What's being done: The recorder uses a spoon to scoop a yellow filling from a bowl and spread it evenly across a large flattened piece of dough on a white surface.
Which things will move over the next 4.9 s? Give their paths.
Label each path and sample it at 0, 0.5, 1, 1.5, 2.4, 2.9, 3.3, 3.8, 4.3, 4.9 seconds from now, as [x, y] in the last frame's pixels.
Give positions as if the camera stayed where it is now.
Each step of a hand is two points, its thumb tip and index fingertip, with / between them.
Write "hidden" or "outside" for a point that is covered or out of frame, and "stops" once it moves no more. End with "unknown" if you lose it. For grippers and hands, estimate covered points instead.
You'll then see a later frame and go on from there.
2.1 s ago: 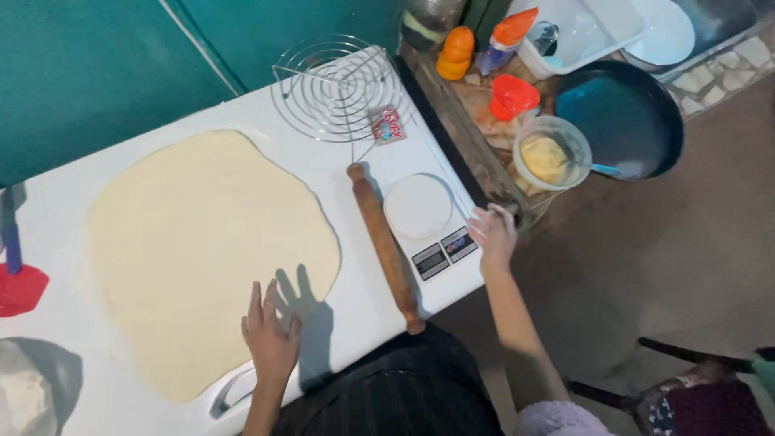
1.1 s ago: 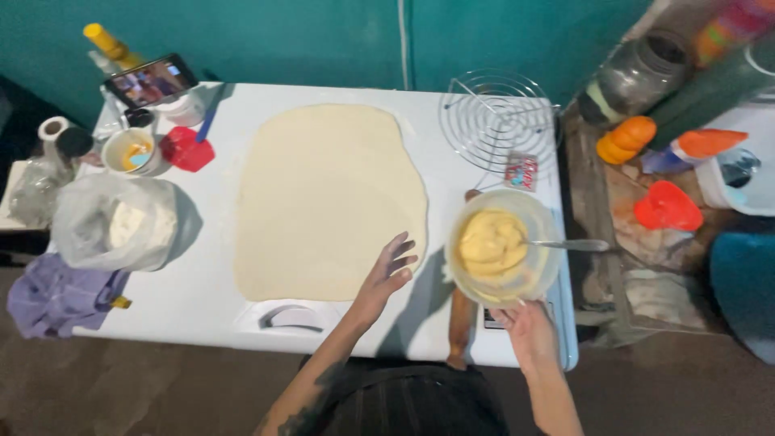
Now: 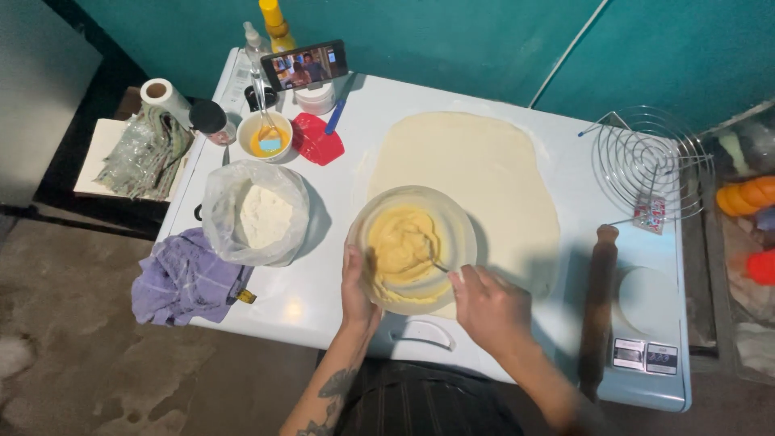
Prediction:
translucent plastic bowl: [412, 248] [432, 261] [418, 264] [385, 276] [383, 283] [423, 251] [428, 252] [371, 272] [349, 302] [412, 258]
metal spoon: [441, 266] [437, 280] [476, 259] [507, 221] [494, 253] [450, 257] [442, 284] [508, 248] [474, 268] [422, 281]
left hand: [350, 246]/[365, 226] [388, 255]/[384, 225] [360, 259]/[363, 239] [327, 279]/[328, 258] [323, 282]/[326, 260] [357, 246]/[364, 216] [372, 230]/[380, 213] [307, 264]/[327, 252] [281, 302]/[309, 291] [347, 240]/[359, 213]
right hand: [451, 279]/[463, 279] [445, 277]/[452, 281] [486, 271]/[488, 282] [514, 239]/[513, 238] [500, 263]/[502, 258] [460, 258]/[462, 259] [454, 282]/[460, 295] [513, 270]/[508, 280] [484, 286]/[485, 288] [447, 287]/[435, 275]

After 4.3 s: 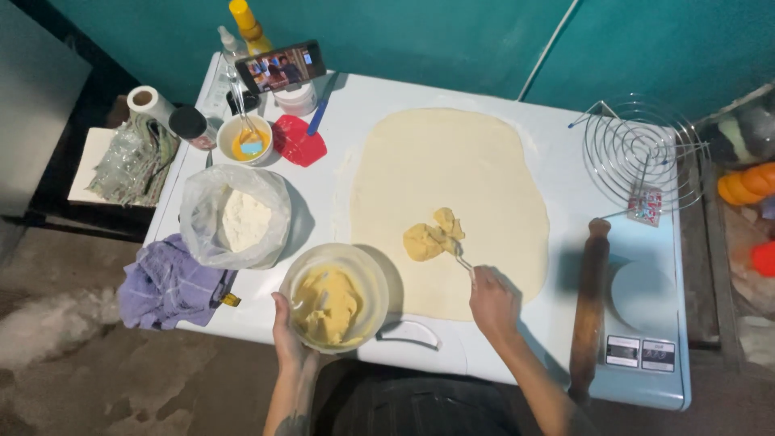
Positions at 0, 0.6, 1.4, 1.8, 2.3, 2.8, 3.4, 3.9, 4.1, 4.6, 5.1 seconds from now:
translucent plastic bowl: [334, 297] [388, 250] [406, 243] [406, 231] [402, 219] [387, 222] [343, 271] [348, 271] [352, 281] [377, 251] [392, 240]
metal spoon: [460, 260] [397, 271] [418, 260] [451, 218] [423, 264] [433, 256] [482, 187] [480, 191] [480, 205] [422, 247] [414, 254]
left hand: [271, 297]/[301, 286] [327, 236]/[344, 209] [349, 233]/[361, 198] [340, 221]/[356, 188] [347, 218]/[349, 187] [329, 225]/[338, 206] [282, 284]/[306, 266] [288, 290]/[307, 269] [290, 291]/[308, 266] [313, 260]/[323, 231] [326, 250]/[333, 207]
right hand: [475, 278]/[477, 279] [433, 280]/[421, 268] [461, 264]/[445, 249] [486, 239]/[479, 229] [438, 278]/[443, 285] [448, 273]/[451, 284] [490, 210]/[492, 210] [490, 211]/[492, 207] [489, 218]/[491, 219] [445, 247]/[445, 239] [449, 259]/[440, 250]

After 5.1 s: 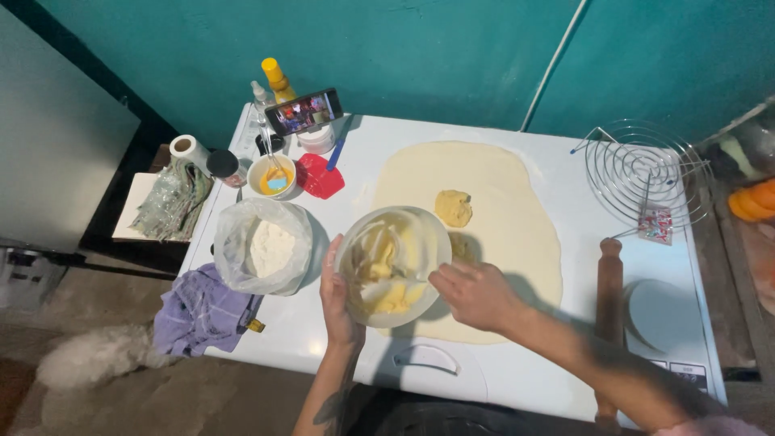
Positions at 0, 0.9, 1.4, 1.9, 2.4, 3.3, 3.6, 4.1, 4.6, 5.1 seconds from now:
translucent plastic bowl: [394, 265] [386, 261] [387, 253] [407, 251] [413, 246] [413, 245] [427, 248] [416, 257] [346, 288] [355, 299]
metal spoon: [415, 280] [435, 241] [437, 250] [432, 210] [434, 294] [447, 285] [436, 305] [441, 283] [491, 286] [483, 282]
left hand: [332, 274]/[339, 238] [317, 286]/[320, 236] [325, 268]/[327, 225] [359, 249]/[358, 213] [364, 261]/[361, 220] [370, 248]/[363, 227] [392, 246]/[379, 232] [378, 255]/[363, 246] [296, 303]/[292, 291] [304, 307]/[303, 296]
right hand: [449, 284]/[440, 275] [451, 273]/[450, 267] [462, 270]/[461, 263] [477, 221]/[465, 208] [451, 306]/[452, 310] [465, 300]/[466, 304] [454, 327]/[456, 333] [453, 302]/[463, 316] [497, 315]/[502, 313] [497, 309]/[500, 299]

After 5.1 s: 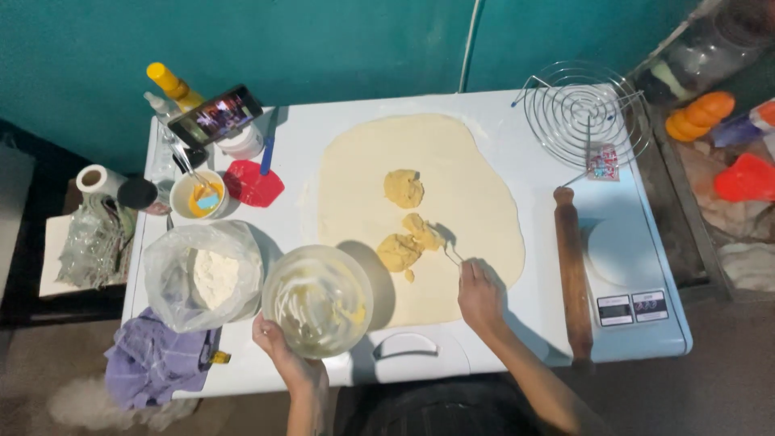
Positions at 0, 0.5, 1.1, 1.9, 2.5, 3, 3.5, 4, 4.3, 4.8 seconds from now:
translucent plastic bowl: [317, 300] [323, 298] [330, 280] [358, 251] [336, 225] [336, 219] [344, 212] [350, 211] [346, 206] [347, 204]
metal spoon: [447, 248] [441, 254] [433, 256] [366, 214] [366, 219] [358, 244] [378, 217] [347, 237] [330, 237] [360, 262]
left hand: [262, 324]/[263, 310] [268, 324]/[271, 307] [288, 300]/[288, 279] [305, 257]/[302, 226] [271, 265]/[264, 215] [262, 268]/[259, 206] [265, 265]/[262, 200] [279, 260]/[277, 195] [278, 252]/[275, 192] [275, 237]/[275, 187]
right hand: [465, 272]/[467, 261] [458, 282]/[459, 274] [452, 269]/[448, 266] [402, 219]/[387, 213] [394, 231]/[395, 229] [407, 251]/[388, 244] [424, 232]/[408, 223] [388, 260]/[374, 249] [361, 270]/[361, 258] [385, 301]/[386, 287]

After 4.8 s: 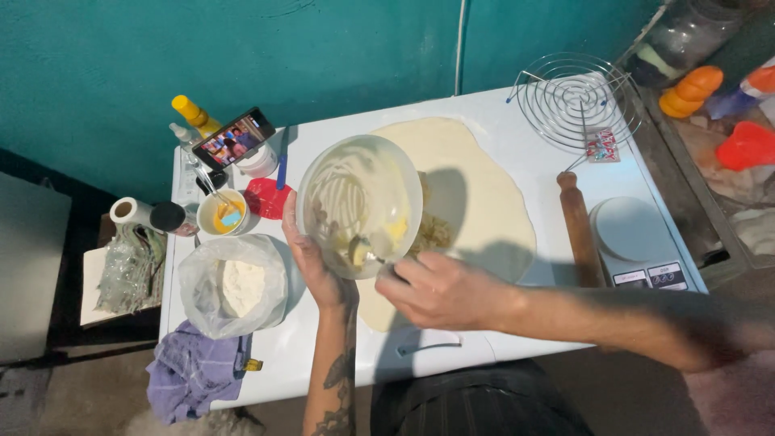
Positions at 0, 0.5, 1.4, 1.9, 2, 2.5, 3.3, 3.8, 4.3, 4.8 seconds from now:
translucent plastic bowl: [360, 206] [379, 210] [378, 223] [383, 216] [375, 209] [371, 201] [375, 205] [363, 198] [360, 201] [362, 213]
metal spoon: [375, 258] [371, 246] [423, 180] [423, 171] [427, 179] [424, 181] [419, 179] [398, 231] [392, 256] [364, 274]
left hand: [296, 238]/[293, 195] [318, 234]/[314, 191] [325, 230]/[317, 191] [327, 226]/[322, 185] [318, 221]/[312, 182] [308, 228]/[302, 182] [317, 242]/[310, 188] [295, 244]/[294, 186] [300, 247]/[294, 198] [318, 263]/[309, 213]
right hand: [401, 294]/[401, 280] [391, 276]/[392, 264] [448, 181]/[439, 176] [465, 169]/[444, 162] [475, 182]/[454, 172] [461, 189]/[452, 182] [443, 184]/[440, 180] [438, 239]/[431, 231] [411, 267]/[412, 263] [381, 292]/[386, 287]

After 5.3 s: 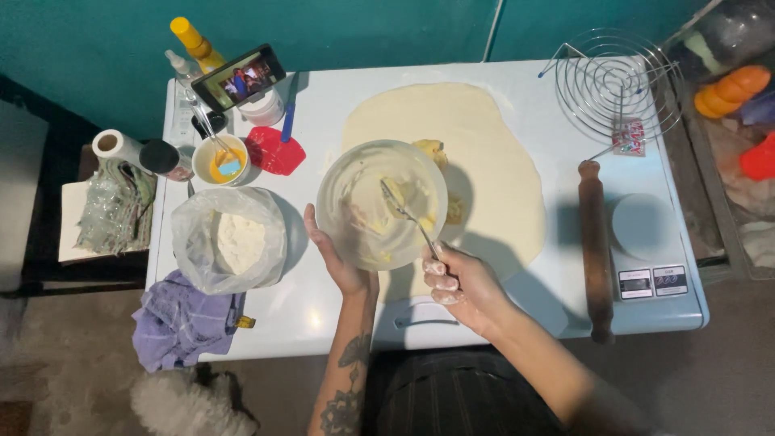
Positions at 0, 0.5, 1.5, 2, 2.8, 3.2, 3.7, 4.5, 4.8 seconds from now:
translucent plastic bowl: [381, 205] [389, 207] [400, 223] [401, 225] [422, 242] [416, 241] [409, 240] [408, 232] [413, 230]
metal spoon: [415, 222] [406, 260] [443, 235] [445, 231] [429, 199] [440, 207] [441, 212] [453, 210] [458, 204]
left hand: [313, 232]/[310, 205] [343, 237]/[330, 202] [369, 241]/[356, 209] [366, 241]/[355, 210] [380, 239]/[384, 204] [376, 232]/[383, 199] [363, 229]/[371, 195] [365, 218]/[381, 183] [372, 215]/[387, 180]
right hand: [437, 248]/[428, 255] [434, 266]/[430, 286] [460, 247]/[472, 252] [462, 232]/[473, 238] [445, 197]/[456, 181] [454, 203]/[464, 192] [458, 207]/[469, 198] [485, 227]/[476, 217] [485, 222]/[475, 215]

